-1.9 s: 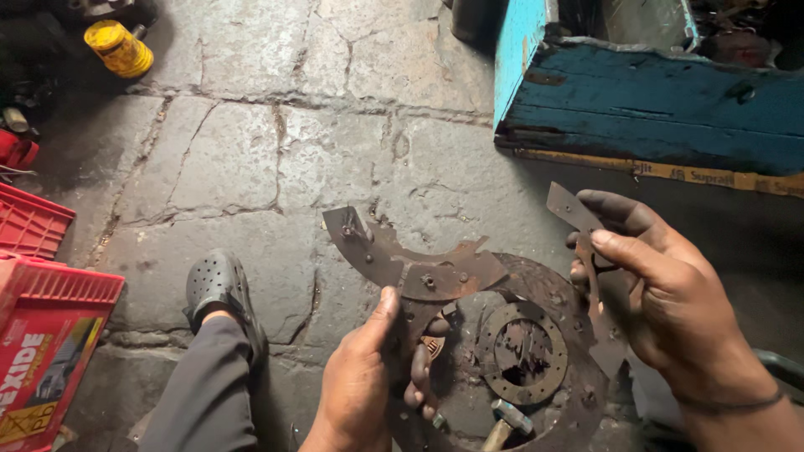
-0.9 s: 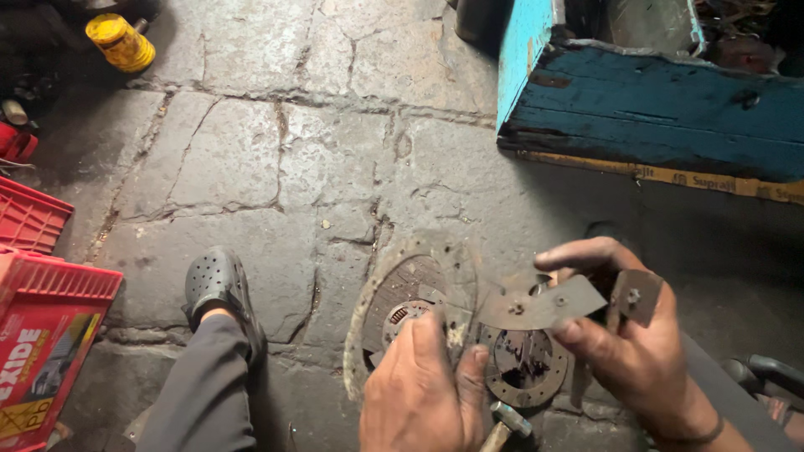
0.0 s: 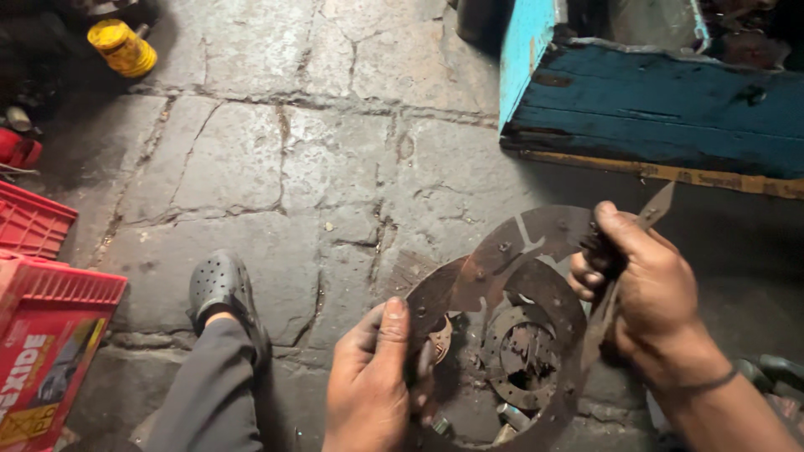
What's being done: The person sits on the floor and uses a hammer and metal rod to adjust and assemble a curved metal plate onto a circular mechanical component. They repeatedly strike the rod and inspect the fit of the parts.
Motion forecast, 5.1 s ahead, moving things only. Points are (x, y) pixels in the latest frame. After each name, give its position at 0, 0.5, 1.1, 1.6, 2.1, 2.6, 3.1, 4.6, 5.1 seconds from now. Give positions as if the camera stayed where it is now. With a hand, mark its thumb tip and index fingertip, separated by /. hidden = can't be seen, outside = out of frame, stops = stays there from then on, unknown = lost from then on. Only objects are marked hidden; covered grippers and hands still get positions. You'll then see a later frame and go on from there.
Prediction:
large clutch friction lining ring: (496, 352) (521, 359) (502, 349) (470, 331) (484, 309) (469, 291) (474, 304) (327, 347) (343, 347)
curved metal plate with T-slot: (521, 236) (538, 247) (514, 244) (603, 296) (616, 297) (583, 292) (551, 274) (317, 278) (338, 281)
curved metal plate with pointed end: (622, 270) (667, 277) (654, 273) (635, 253) (656, 245) (633, 250) (598, 257) hidden hidden
left hand: (396, 305)/(423, 332) (396, 296)/(410, 338) (375, 291)/(396, 324) (498, 398)/(523, 384) (504, 415)/(536, 381) (510, 402)/(498, 320) (499, 351)/(482, 305) (282, 314)/(298, 337) (310, 314)/(320, 339)
right hand: (609, 201)/(610, 238) (637, 229)/(633, 262) (611, 255)/(606, 290) (609, 228)/(556, 233) (619, 230)/(578, 219) (597, 229)/(557, 220) (572, 228)/(541, 225) (471, 407)/(472, 386) (445, 429)/(439, 421)

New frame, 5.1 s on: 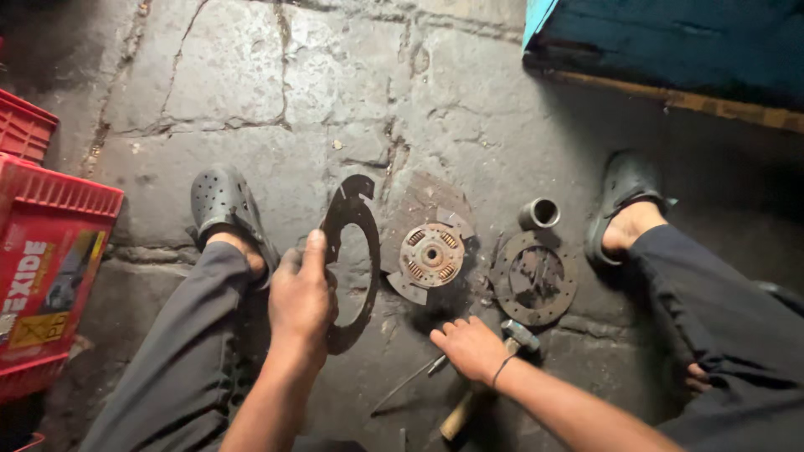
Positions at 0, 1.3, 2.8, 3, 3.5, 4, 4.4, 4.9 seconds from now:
large clutch friction lining ring: (352, 270) (410, 226) (398, 239) (397, 242) (400, 242) (400, 244) (389, 262) (385, 247)
curved metal plate with T-slot: (344, 198) (421, 200) (407, 225) (408, 227) (411, 230) (406, 230) (403, 230) (399, 230)
long screwdriver with dark green handle: (417, 374) (489, 162) (446, 144) (443, 146) (454, 139) (466, 146) (451, 196) (432, 171)
left hand: (315, 234)/(326, 262) (391, 226)/(387, 236) (409, 233)/(393, 243) (411, 236)/(395, 248) (411, 234)/(395, 249) (414, 237)/(399, 246) (431, 258)/(407, 254) (387, 246)/(371, 257)
right hand: (448, 348)/(442, 341) (504, 136)/(519, 124) (499, 23)/(505, 94) (486, 24)/(500, 92) (496, 19)/(512, 77) (506, 33)/(520, 87) (482, 107)/(493, 155) (487, 70)/(492, 122)

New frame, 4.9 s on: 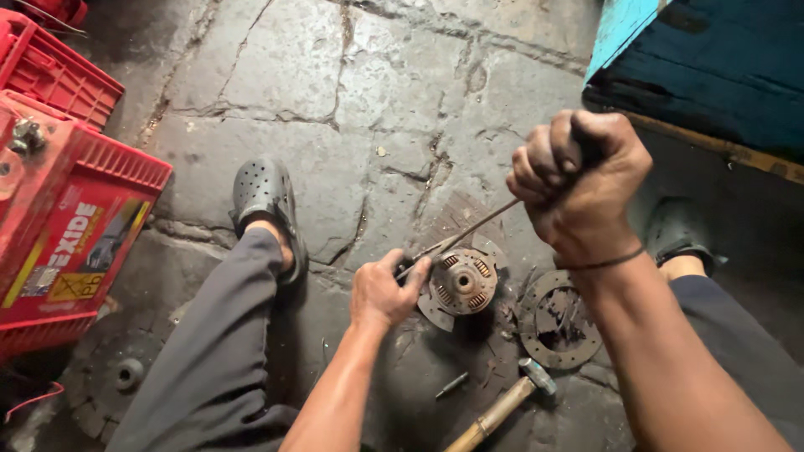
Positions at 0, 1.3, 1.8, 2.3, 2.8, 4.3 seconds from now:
large clutch friction lining ring: (425, 259) (396, 256) (400, 274) (465, 231) (461, 236) (459, 222)
curved metal plate with T-slot: (442, 245) hidden (403, 268) (481, 218) (472, 223) (482, 195)
long screwdriver with dark green handle: (509, 206) (421, 213) (438, 209) (515, 191) (481, 176) (489, 176)
left hand: (428, 259)/(408, 265) (432, 252)/(393, 222) (393, 276)/(381, 272) (461, 247)/(458, 235) (456, 252)/(453, 238) (448, 229)/(444, 209)
right hand: (589, 108)/(580, 163) (467, 115)/(467, 164) (492, 101)/(490, 157) (581, 86)/(586, 149) (526, 90)/(538, 147) (555, 127)/(557, 180)

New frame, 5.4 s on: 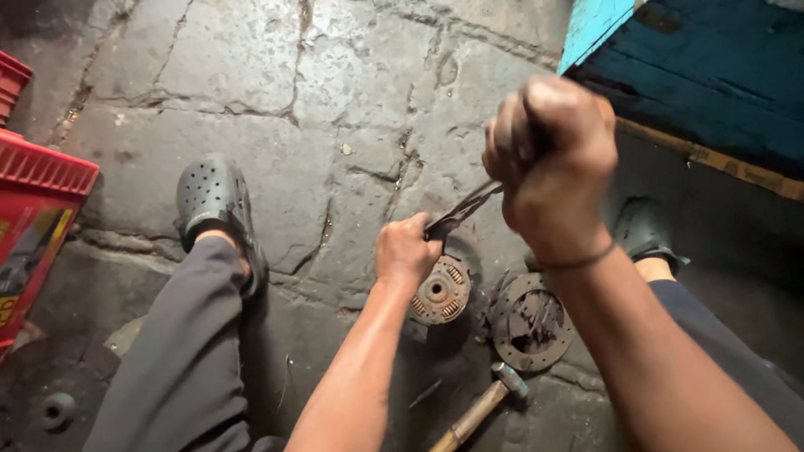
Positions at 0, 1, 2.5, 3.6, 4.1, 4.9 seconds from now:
large clutch friction lining ring: (450, 223) (445, 220) (536, 358) (575, 348) (559, 338) (551, 349)
curved metal plate with T-slot: (469, 201) (457, 204) (548, 249) (651, 233) (666, 233) (787, 240)
long screwdriver with dark green handle: (490, 192) (475, 198) (666, 364) (716, 350) (723, 351) outside
left hand: (437, 236)/(432, 222) (432, 231)/(423, 223) (515, 297)/(467, 305) (428, 221)/(473, 284) (443, 231)/(446, 279) (554, 381)/(530, 355)
right hand: (556, 89)/(550, 153) (542, 166)/(536, 211) (605, 293)/(606, 270) (727, 270)/(716, 260) (759, 274)/(741, 262) outside

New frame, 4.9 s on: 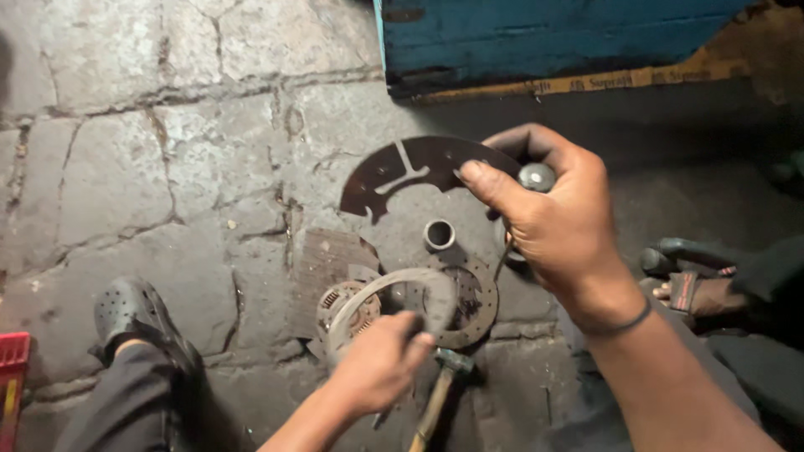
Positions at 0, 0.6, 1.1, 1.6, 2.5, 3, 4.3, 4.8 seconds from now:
large clutch friction lining ring: (392, 314) (451, 298) (460, 287) stops
curved metal plate with T-slot: (412, 158) (398, 164) (345, 202) (285, 205) (267, 216) (267, 217) (335, 284) (335, 285)
long screwdriver with dark green handle: (513, 236) (513, 223) (442, 265) (398, 277) (389, 272) (392, 268) (305, 265) (304, 267)
left hand: (427, 340)/(415, 327) (439, 345)/(440, 322) (299, 240)/(322, 241) (240, 251)/(263, 262) (224, 256)/(246, 261) (223, 254)/(246, 256) (322, 317)/(334, 314) (323, 312)/(334, 310)
right hand: (470, 170)/(478, 163) (457, 171)/(465, 164) (413, 183)/(411, 184) (379, 189)/(366, 185) (329, 223)/(339, 190) (342, 202)/(348, 193) (318, 237)/(330, 267) (310, 247)/(324, 274)

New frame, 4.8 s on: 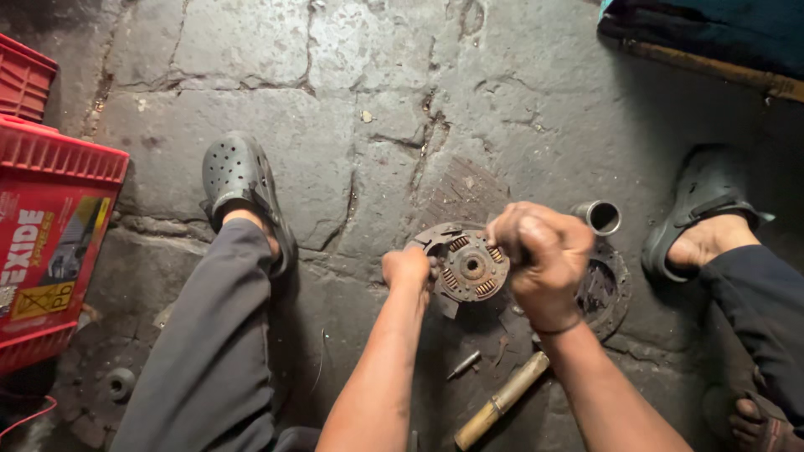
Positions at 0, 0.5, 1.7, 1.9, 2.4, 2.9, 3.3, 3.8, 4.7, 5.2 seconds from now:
curved metal plate with T-slot: (440, 234) (439, 239) (439, 234) (439, 232) (439, 231) (439, 230) (437, 231) (430, 236) (507, 235) (601, 339)
long screwdriver with dark green handle: (499, 239) (495, 246) (501, 236) (511, 232) (506, 228) (510, 231) (515, 234) (543, 257) (595, 345) (722, 445)
left hand: (418, 257)/(429, 259) (418, 251)/(430, 253) (415, 250)/(426, 253) (414, 249)/(425, 253) (415, 247)/(425, 250) (414, 247)/(426, 251) (411, 252)/(423, 253) (407, 258)/(414, 257) (480, 241)/(470, 219) (591, 371)/(581, 343)
right hand: (524, 220)/(517, 255) (514, 232)/(511, 258) (531, 218)/(520, 250) (541, 215)/(529, 250) (529, 209)/(519, 243) (538, 217)/(528, 249) (524, 193)/(512, 227) (454, 236)/(462, 225) (548, 249)/(558, 265) (615, 375)/(625, 349)

